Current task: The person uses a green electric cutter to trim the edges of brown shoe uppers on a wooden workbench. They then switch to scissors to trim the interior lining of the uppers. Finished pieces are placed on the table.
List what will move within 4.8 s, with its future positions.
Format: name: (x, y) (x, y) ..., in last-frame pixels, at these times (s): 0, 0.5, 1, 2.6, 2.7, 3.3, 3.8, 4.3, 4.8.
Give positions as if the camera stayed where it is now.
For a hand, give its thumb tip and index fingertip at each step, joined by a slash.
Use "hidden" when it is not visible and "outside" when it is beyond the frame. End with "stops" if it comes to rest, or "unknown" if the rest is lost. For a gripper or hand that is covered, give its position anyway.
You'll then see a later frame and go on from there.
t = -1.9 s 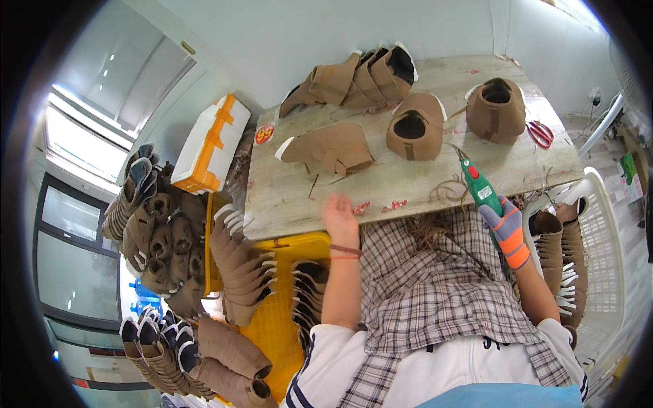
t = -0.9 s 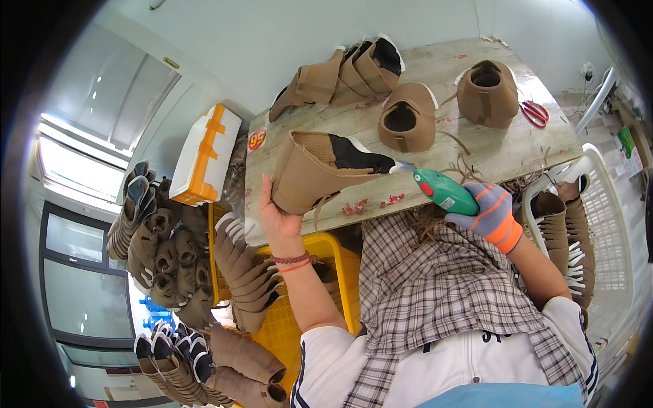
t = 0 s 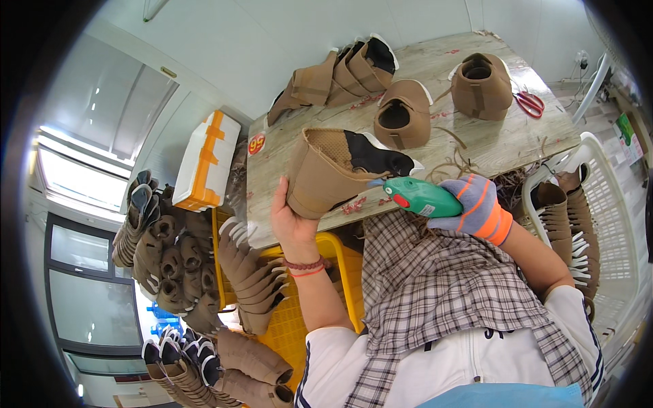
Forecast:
green electric cutter: (422, 198) (409, 190) (412, 177) (510, 148) (510, 152) (538, 137) (514, 96) (509, 118) (509, 118)
brown shoe upper: (337, 170) (323, 156) (323, 156) (316, 167) (318, 160) (318, 149) stops
left hand: (281, 180)/(295, 164) (297, 204)/(292, 178) (353, 205)/(347, 193) (310, 193)/(306, 186) (302, 189)/(302, 182) (304, 179)/(306, 173) (303, 177)/(305, 171) (307, 184)/(298, 177) (296, 181)/(302, 175)
right hand: (433, 225)/(445, 194) (418, 222)/(430, 186) (421, 210)/(432, 175) (515, 170)/(523, 171) (513, 170)/(524, 169) (530, 152)/(544, 156) (503, 113)/(517, 106) (538, 119)/(540, 118) (542, 120)/(545, 112)

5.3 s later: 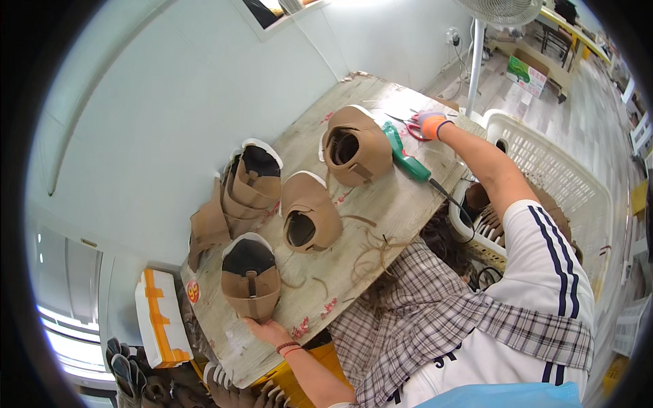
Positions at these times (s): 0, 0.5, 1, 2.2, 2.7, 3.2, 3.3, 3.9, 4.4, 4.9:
red-handled scissors: (409, 124) (464, 102) (365, 299) (358, 320) (376, 311) (372, 309) (372, 304) (381, 332) (386, 327) (383, 331)
brown shoe upper: (250, 278) (250, 288) (365, 334) (376, 336) (378, 333) (368, 337) stops
left hand: (246, 317)/(249, 306) (241, 320)/(244, 305) (322, 366)/(333, 361) (329, 359)/(339, 352) (333, 359)/(341, 352) (321, 368)/(331, 354) (316, 370)/(326, 355) (336, 379)/(346, 366) (332, 380)/(342, 366) (356, 370)/(350, 364)
right hand: (428, 129)/(426, 118) (463, 102)/(457, 97) (398, 280)/(385, 265) (384, 302)/(368, 294) (403, 293)/(387, 284) (396, 297)/(385, 287) (397, 295)/(387, 286) (407, 319)/(397, 311) (416, 313)/(405, 304) (409, 317)/(398, 310)

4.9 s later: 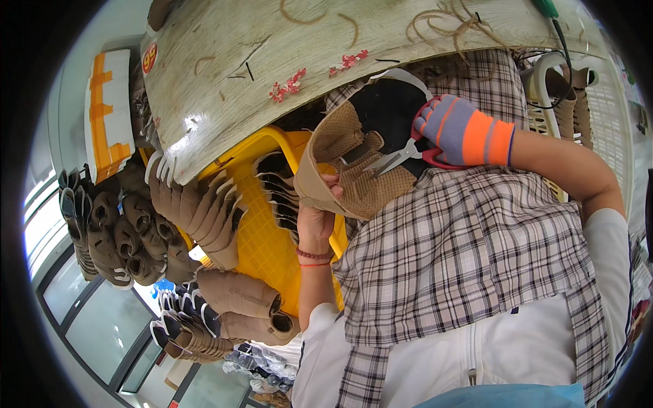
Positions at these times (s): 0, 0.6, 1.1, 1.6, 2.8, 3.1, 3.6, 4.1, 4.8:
red-handled scissors: (411, 150) (425, 136) (390, 154) (406, 132) (392, 151) (390, 154) (413, 136) (377, 134) (402, 145)
left hand: (336, 190)/(330, 178) (341, 193)/(331, 174) (341, 192)/(330, 171) (342, 189)/(332, 169) (348, 187)/(335, 166) (346, 187)/(333, 168) (317, 169)/(314, 156) (307, 155)/(307, 137) (314, 160)/(313, 146)
right hand: (439, 147)/(428, 128) (441, 145)/(438, 117) (413, 155)/(411, 135) (426, 142)/(424, 122) (415, 173)/(419, 135) (408, 176)/(421, 143) (423, 154)/(445, 143) (377, 147)/(423, 152) (413, 172)/(432, 144)

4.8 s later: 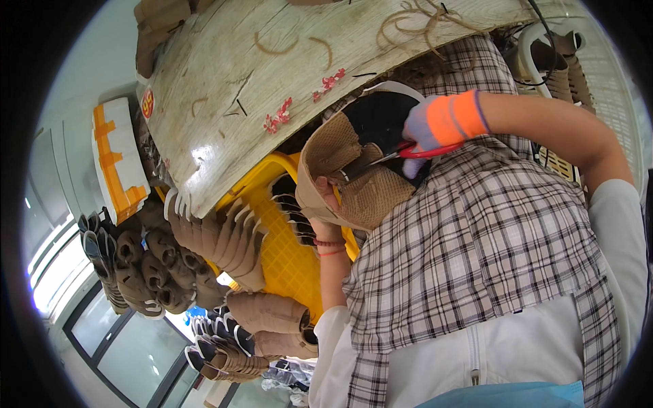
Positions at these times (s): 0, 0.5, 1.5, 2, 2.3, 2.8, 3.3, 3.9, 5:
red-handled scissors: (397, 154) (388, 115) (450, 85) (448, 81) (482, 50) (394, 145) (398, 134) (425, 132) (418, 139)
brown shoe upper: (362, 158) (359, 150) (205, 110) (215, 85) stops
brown shoe upper: hidden outside outside outside (284, 57) (364, 149) stops
left hand: (318, 180)/(315, 167) (311, 158)/(320, 149) (184, 110)/(194, 97) outside (229, 108)/(238, 84) (349, 190)/(345, 168) (350, 191)/(345, 167) (350, 189)/(343, 165) (347, 193)/(336, 170)
right hand: (410, 179)/(428, 146) (409, 112)/(401, 94) (461, 92)/(465, 78) (459, 88)/(461, 73) (480, 72)/(488, 46) (422, 142)/(410, 119) (426, 136)/(421, 117) (450, 135)/(441, 115) (441, 138)/(432, 116)

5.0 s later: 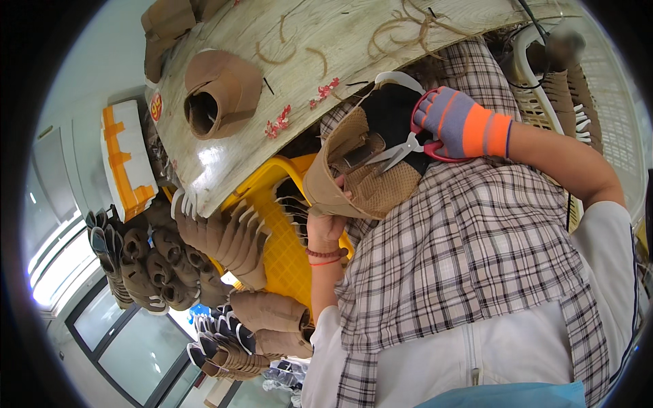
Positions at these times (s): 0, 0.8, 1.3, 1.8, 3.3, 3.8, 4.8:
red-handled scissors: (411, 144) (411, 132) (413, 133) (409, 139) (400, 143) (372, 142) (382, 158)
left hand: (344, 196)/(334, 174) (347, 197)/(340, 175) (352, 199)/(347, 179) (352, 198)/(348, 178) (314, 167)/(313, 149) (311, 164)/(308, 142) (306, 159)/(310, 139)
right hand: (434, 142)/(425, 121) (428, 139)/(423, 114) (433, 136)/(425, 115) (428, 160)/(426, 121) (402, 155)/(438, 154) (370, 157)/(419, 152) (391, 181)/(418, 148)

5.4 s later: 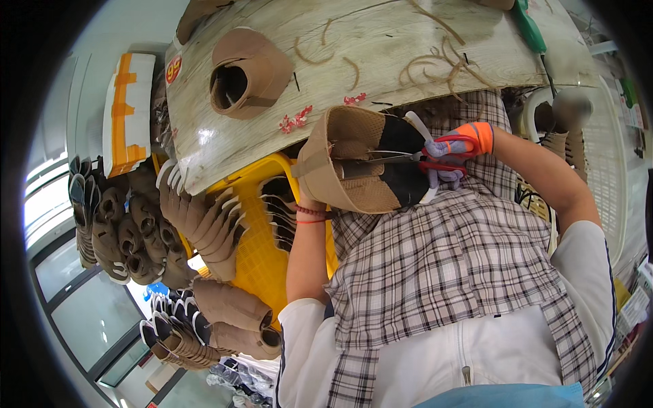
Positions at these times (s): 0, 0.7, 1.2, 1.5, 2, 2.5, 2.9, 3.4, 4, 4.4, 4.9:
red-handled scissors: (417, 157) (414, 152) (423, 163) (417, 133) (419, 135) (386, 135) (377, 134) (383, 132) (431, 136) (488, 66) hidden
brown shoe upper: (362, 160) (365, 160) (364, 155) (362, 149) (362, 150) (361, 154) (361, 156) (359, 154) (194, 112) (239, 62) (242, 55)
brown shoe upper: (495, 3) (495, 3) (495, 3) (495, 3) (495, 3) (495, 3) (495, 3) (495, 3) (495, 3) (495, 3) outside
left hand: (322, 150)/(320, 135) (324, 146)/(326, 132) (334, 152)/(326, 133) (328, 146)/(320, 131) (325, 146)/(320, 132) (314, 147)/(319, 134) (315, 147)/(320, 134) (318, 153)/(319, 140) (160, 156)/(165, 122) (220, 68)/(235, 54) (235, 41)/(236, 18)
right hand: (428, 141)/(440, 186) (420, 153)/(433, 173) (434, 176)/(437, 158) (430, 141)/(431, 122) (428, 143)/(429, 124) (407, 141)/(402, 121) (399, 139)/(397, 122) (400, 139)/(401, 123) (443, 143)/(445, 131) (484, 63)/(492, 57) unknown

